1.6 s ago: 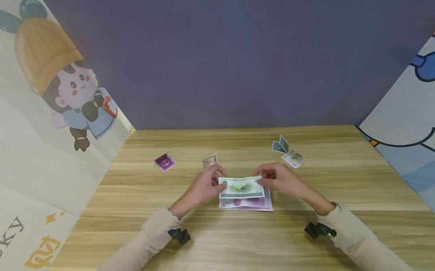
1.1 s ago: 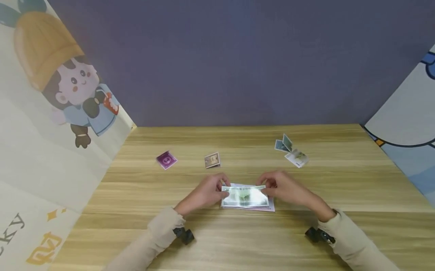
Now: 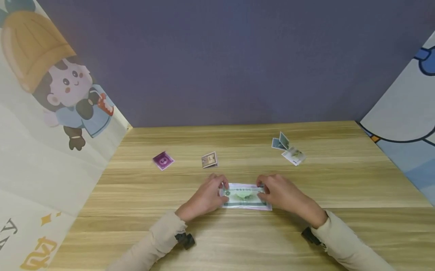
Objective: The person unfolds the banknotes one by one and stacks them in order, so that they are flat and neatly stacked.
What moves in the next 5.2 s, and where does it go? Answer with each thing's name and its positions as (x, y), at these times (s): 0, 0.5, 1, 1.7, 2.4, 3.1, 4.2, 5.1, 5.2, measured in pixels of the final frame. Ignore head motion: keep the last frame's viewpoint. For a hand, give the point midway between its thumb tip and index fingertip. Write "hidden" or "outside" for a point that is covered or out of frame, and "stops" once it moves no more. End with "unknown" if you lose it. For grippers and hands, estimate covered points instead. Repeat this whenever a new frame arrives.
white banknote with pale green picture: (294, 156) (294, 156) (294, 156) (294, 156) (294, 156) (299, 158) (270, 157) (245, 170) (245, 174)
left hand: (230, 197) (231, 200) (231, 192) (229, 184) (230, 178) (240, 170) (243, 162) (238, 167) (236, 169)
right hand: (260, 193) (259, 193) (260, 191) (271, 177) (301, 147) (308, 150) (282, 147) (259, 158) (258, 163)

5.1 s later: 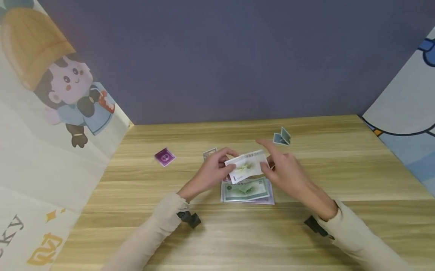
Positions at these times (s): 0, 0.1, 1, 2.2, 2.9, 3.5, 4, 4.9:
white banknote with pale green picture: (247, 166) (246, 169) (247, 189) (248, 191) stops
left hand: (240, 163) (237, 165) (237, 185) (237, 185) (241, 195) (239, 198) (241, 194) (243, 190)
right hand: (261, 154) (260, 159) (260, 182) (263, 187) (263, 188) (263, 188) (261, 191) (257, 187)

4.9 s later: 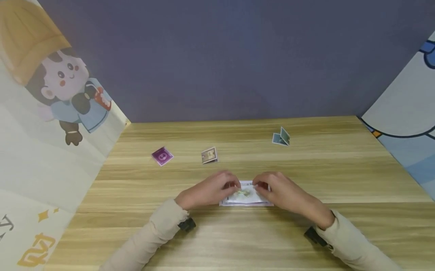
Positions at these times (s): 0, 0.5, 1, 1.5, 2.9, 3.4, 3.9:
magenta banknote: (162, 156) (162, 156) (162, 156) (162, 156) (179, 151) (192, 147) (219, 153)
left hand: (241, 191) (237, 179) (205, 161) (171, 150) (173, 142) (182, 139) (206, 148)
right hand: (256, 188) (252, 184) (236, 172) (221, 163) (194, 144) (208, 142) (238, 146)

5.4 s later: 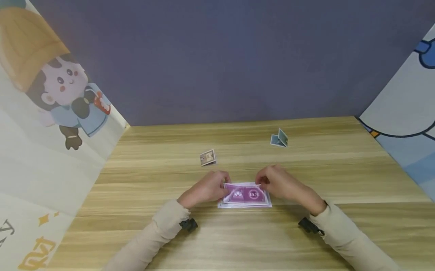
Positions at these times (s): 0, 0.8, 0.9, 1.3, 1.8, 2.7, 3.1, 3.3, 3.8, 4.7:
blue-grey banknote: (279, 139) (279, 139) (279, 139) (279, 139) (279, 139) (279, 139) (279, 139) (279, 138) (278, 139) (247, 145)
left hand: (232, 193) (233, 192) (233, 192) (234, 193) (233, 195) (237, 195) (234, 185) (231, 177) (237, 163) (234, 146)
right hand: (261, 187) (261, 186) (261, 186) (261, 186) (261, 187) (269, 174) (283, 149) (284, 137) (286, 140) (262, 142)

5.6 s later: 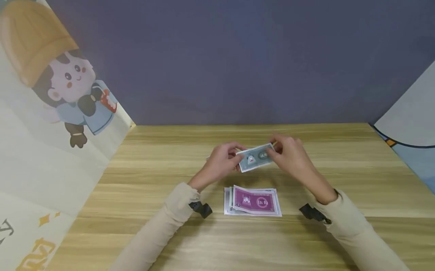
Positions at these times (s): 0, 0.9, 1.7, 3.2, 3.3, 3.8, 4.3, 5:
blue-grey banknote: (256, 157) (255, 189) (252, 200) stops
left hand: (248, 155) (243, 185) (240, 196) stops
right hand: (270, 148) (271, 184) (267, 195) stops

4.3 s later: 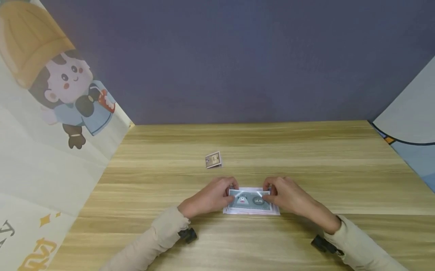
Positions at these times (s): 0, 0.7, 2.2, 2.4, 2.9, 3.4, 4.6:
brown banknote: (213, 160) (213, 160) (213, 160) (213, 160) (214, 160) (217, 159) (238, 168)
left hand: (238, 197) (238, 198) (211, 158) (208, 156) (216, 160) (217, 161) (231, 170)
right hand: (266, 196) (267, 195) (246, 163) (239, 158) (232, 156) (228, 154) (251, 157)

